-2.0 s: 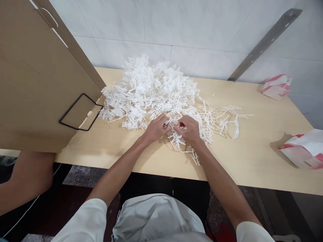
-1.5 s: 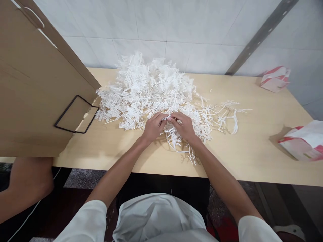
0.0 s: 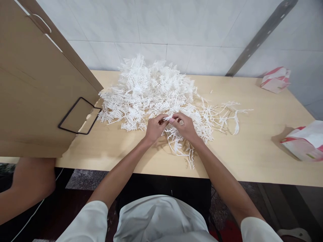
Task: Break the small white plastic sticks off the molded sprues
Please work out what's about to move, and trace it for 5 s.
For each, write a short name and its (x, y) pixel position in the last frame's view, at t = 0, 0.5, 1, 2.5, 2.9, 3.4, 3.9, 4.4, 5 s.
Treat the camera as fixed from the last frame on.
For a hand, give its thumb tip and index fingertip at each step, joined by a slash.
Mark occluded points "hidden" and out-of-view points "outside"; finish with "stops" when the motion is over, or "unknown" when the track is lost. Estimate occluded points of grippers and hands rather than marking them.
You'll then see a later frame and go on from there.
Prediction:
left hand: (169, 120)/(169, 118) (170, 122)/(170, 119) (172, 127)/(173, 128) (167, 122)/(169, 122) (169, 124)/(170, 125) (170, 120)/(170, 124) (167, 124)/(166, 128) (165, 119)/(164, 123) (168, 122)/(168, 123)
right hand: (169, 119)/(170, 119) (174, 121)/(172, 123) (176, 126)/(179, 127) (172, 122)/(173, 122) (176, 124)/(176, 126) (170, 119)/(171, 121) (172, 122)/(172, 126) (174, 119)/(175, 120) (169, 118)/(168, 120)

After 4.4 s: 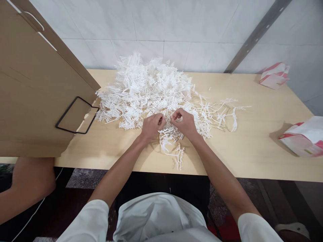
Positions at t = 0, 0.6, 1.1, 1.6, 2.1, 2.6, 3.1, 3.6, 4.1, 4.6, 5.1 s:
white branched plastic sprue: (171, 140) (172, 141) (167, 135) (169, 134) (167, 132) (165, 132) (165, 137) (164, 139) (164, 140) (163, 138) (162, 136)
left hand: (162, 117)/(162, 121) (166, 120)/(166, 121) (159, 112)/(159, 117) (166, 113)/(164, 109) (160, 107)/(157, 111) (163, 110)/(163, 109) (170, 117)/(165, 115) (166, 119)/(166, 119) (168, 121)/(166, 121) (169, 116)/(164, 117) (168, 114)/(164, 116)
right hand: (172, 117)/(173, 118) (167, 116)/(166, 118) (177, 111)/(176, 111) (171, 114)/(168, 114) (173, 113)/(177, 117) (168, 117)/(168, 115) (168, 117)/(169, 111) (167, 120)/(170, 118) (170, 123)/(175, 123) (165, 121)/(169, 118) (170, 114)/(171, 109)

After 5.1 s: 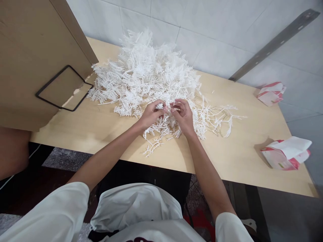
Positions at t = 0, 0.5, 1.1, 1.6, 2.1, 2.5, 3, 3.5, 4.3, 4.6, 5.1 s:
left hand: (170, 108)/(165, 109) (166, 114)/(166, 113) (168, 112)/(168, 109) (169, 111)/(167, 112) (173, 112)/(168, 116) (170, 110)/(168, 108) (169, 115)/(169, 114) (171, 112)/(169, 111) (170, 114)/(169, 115) (167, 119)/(166, 120) (173, 119)/(172, 112)
right hand: (172, 108)/(173, 104) (169, 112)/(167, 116) (169, 109)/(166, 111) (169, 111)/(168, 116) (173, 115)/(172, 120) (172, 110)/(173, 114) (171, 115)/(168, 116) (173, 113)/(173, 118) (172, 114)/(168, 117) (176, 115)/(173, 120) (171, 112)/(170, 112)

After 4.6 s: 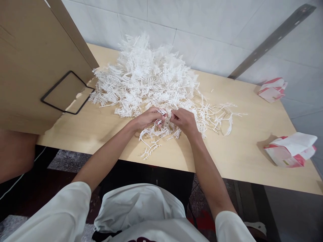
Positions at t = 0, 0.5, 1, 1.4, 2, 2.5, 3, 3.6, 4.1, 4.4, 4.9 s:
left hand: (166, 119)/(165, 120) (173, 118)/(171, 111) (174, 113)/(169, 118) (173, 116)/(170, 119) (171, 112)/(167, 115) (172, 115)/(167, 119) (169, 118)/(167, 121) (170, 110)/(165, 112) (171, 113)/(170, 115) (171, 116)/(170, 119) (170, 113)/(167, 117)
right hand: (176, 115)/(173, 119) (170, 111)/(169, 112) (174, 108)/(173, 112) (170, 105)/(174, 115) (175, 104)/(173, 105) (171, 107)/(169, 114) (167, 110)/(168, 116) (173, 105)/(174, 103) (170, 109)/(169, 112) (170, 108)/(169, 116) (172, 107)/(168, 115)

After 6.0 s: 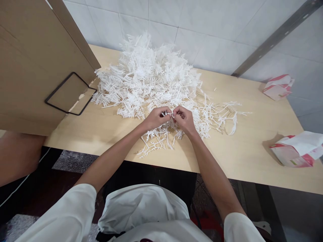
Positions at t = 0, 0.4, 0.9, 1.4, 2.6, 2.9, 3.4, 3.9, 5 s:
left hand: (171, 115)/(171, 117) (170, 112)/(167, 113) (172, 112)/(164, 104) (173, 111)/(168, 103) (172, 114)/(169, 116) (174, 112)/(170, 114) (174, 111)/(171, 113) (172, 116)/(171, 117) (168, 114)/(167, 116)
right hand: (174, 115)/(174, 117) (174, 108)/(170, 105) (171, 110)/(172, 111) (169, 110)/(170, 110) (172, 115)/(171, 118) (174, 113)/(171, 116) (170, 111)/(169, 110) (172, 116)/(172, 119) (169, 112)/(168, 114)

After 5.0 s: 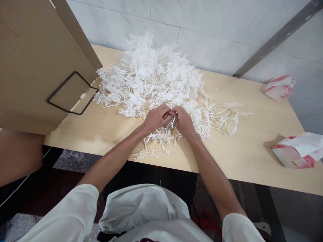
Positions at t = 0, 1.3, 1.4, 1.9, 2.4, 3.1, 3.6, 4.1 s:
white branched plastic sprue: (158, 134) (196, 111) (199, 110) (263, 96) (231, 123) stops
white plastic sprue with dense sticks: hidden hidden hidden hidden (187, 107) (192, 103) (171, 107) (172, 97)
left hand: (170, 115)/(169, 116) (175, 111)/(177, 112) (177, 122)/(178, 117) (161, 100)/(161, 98) (169, 113)/(172, 103) (172, 117)/(180, 112) (174, 116)/(173, 103) (166, 109)/(167, 113)
right hand: (171, 112)/(170, 114) (211, 98)/(201, 105) (214, 98)/(205, 103) (268, 112)/(257, 105) (236, 99)/(212, 99) (194, 100)/(192, 96) (171, 119)/(168, 117) unknown

